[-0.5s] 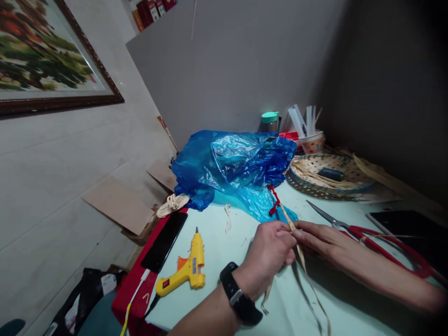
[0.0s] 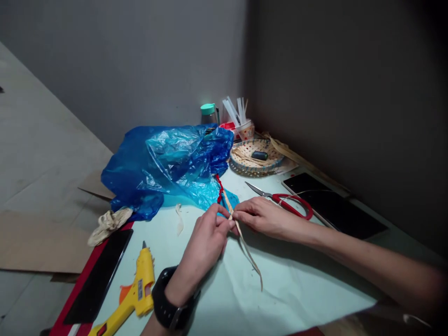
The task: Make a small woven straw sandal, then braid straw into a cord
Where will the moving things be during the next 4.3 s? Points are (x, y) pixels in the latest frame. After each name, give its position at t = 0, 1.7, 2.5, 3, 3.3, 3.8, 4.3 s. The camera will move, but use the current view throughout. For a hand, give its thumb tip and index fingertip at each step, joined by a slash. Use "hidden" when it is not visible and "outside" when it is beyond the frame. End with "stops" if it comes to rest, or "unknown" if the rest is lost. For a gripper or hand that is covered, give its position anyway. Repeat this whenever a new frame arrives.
left hand: (235, 218)/(233, 219) (243, 222)/(239, 237) (239, 225)/(239, 234) (234, 228)/(240, 236) (234, 229)/(241, 238) (232, 224)/(236, 228) (244, 222)/(240, 231)
right hand: (234, 215)/(246, 230) (248, 222)/(253, 229) (238, 217)/(238, 228) (235, 223)/(240, 238) (235, 223)/(242, 240) (233, 225)/(238, 238) (240, 227)/(242, 239)

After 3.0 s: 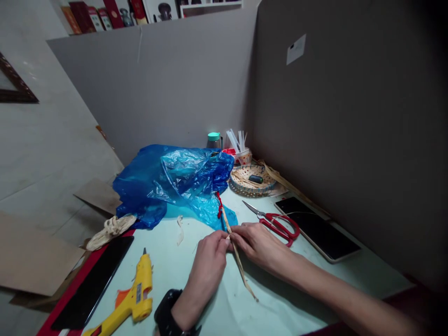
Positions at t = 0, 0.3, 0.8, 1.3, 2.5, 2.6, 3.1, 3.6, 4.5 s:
long straw strip: hidden hidden hidden hidden hidden hidden hidden (275, 243) (255, 256)
bunch of loose straw strips: (280, 179) (280, 179) (280, 179) (280, 179) (281, 173) (282, 171) (287, 168) (270, 234) (257, 248)
left hand: (231, 238)/(236, 246) (232, 238)/(237, 248) (230, 232)/(233, 237) (240, 232)/(236, 242) (241, 233)/(241, 239) (241, 234)/(241, 238) (241, 236)/(237, 238) (240, 237)/(241, 234) (237, 228)/(234, 240)
right hand: (232, 234)/(236, 249) (233, 233)/(238, 250) (231, 232)/(234, 247) (236, 237)/(238, 250) (271, 175)/(273, 170) (272, 171)/(275, 167) (273, 151)/(270, 151) (236, 185)/(232, 191) (232, 214)/(227, 213)

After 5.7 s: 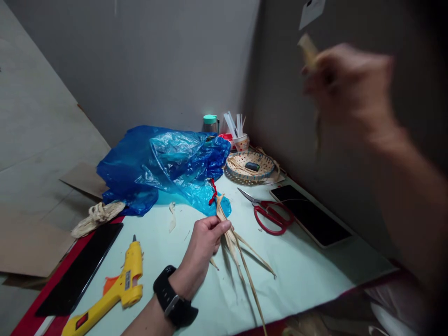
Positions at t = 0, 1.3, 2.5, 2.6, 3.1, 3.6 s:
long straw strip: (245, 267) (237, 256) (249, 218) (249, 217) (276, 210) (252, 247)
left hand: (232, 221)/(226, 231) (237, 224)/(230, 234) (239, 232)/(242, 241) (240, 233)/(242, 242) (242, 232)/(241, 238) (243, 231)/(243, 231)

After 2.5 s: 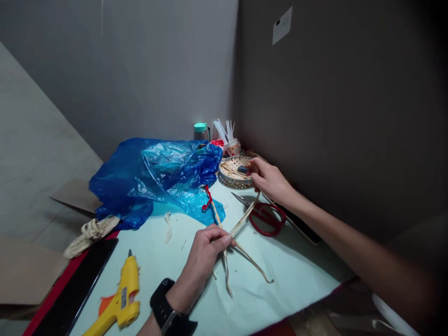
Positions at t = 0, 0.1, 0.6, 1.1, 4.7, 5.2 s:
long straw strip: (242, 222) (240, 221) (266, 212) (244, 251) hidden (238, 261)
left hand: (233, 237)/(236, 246) (234, 238)/(237, 247) (235, 237)/(235, 243) (235, 236)/(237, 236) unknown
right hand: (251, 175)/(246, 167) (253, 181)/(243, 167) (250, 241)/(243, 244) (238, 233)/(246, 245) unknown

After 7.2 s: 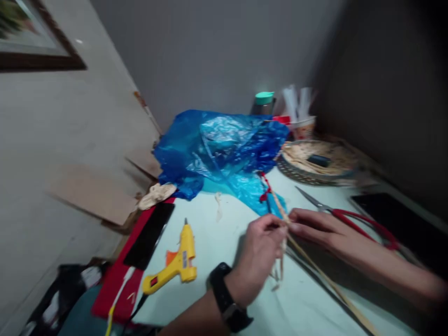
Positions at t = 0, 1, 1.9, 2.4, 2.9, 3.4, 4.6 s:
long straw strip: hidden (368, 310) (353, 304) (341, 304) (359, 308) (362, 311) (296, 298)

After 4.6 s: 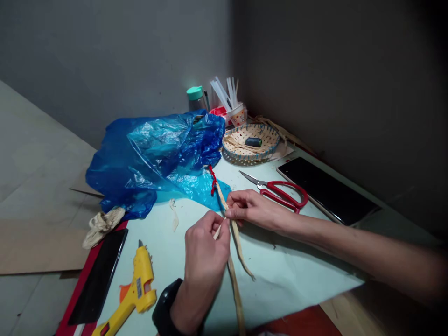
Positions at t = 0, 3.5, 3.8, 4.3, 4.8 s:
long straw strip: (234, 280) hidden hidden (249, 248) (261, 255)
left hand: (227, 219)/(226, 232) (230, 225)/(231, 220) (231, 222)/(230, 222) (227, 227)/(230, 222) (233, 217)/(231, 226)
right hand: (228, 215)/(233, 216) (223, 224)/(224, 216) (225, 224)/(224, 216) (225, 226)/(224, 216) (233, 225)/(224, 215)

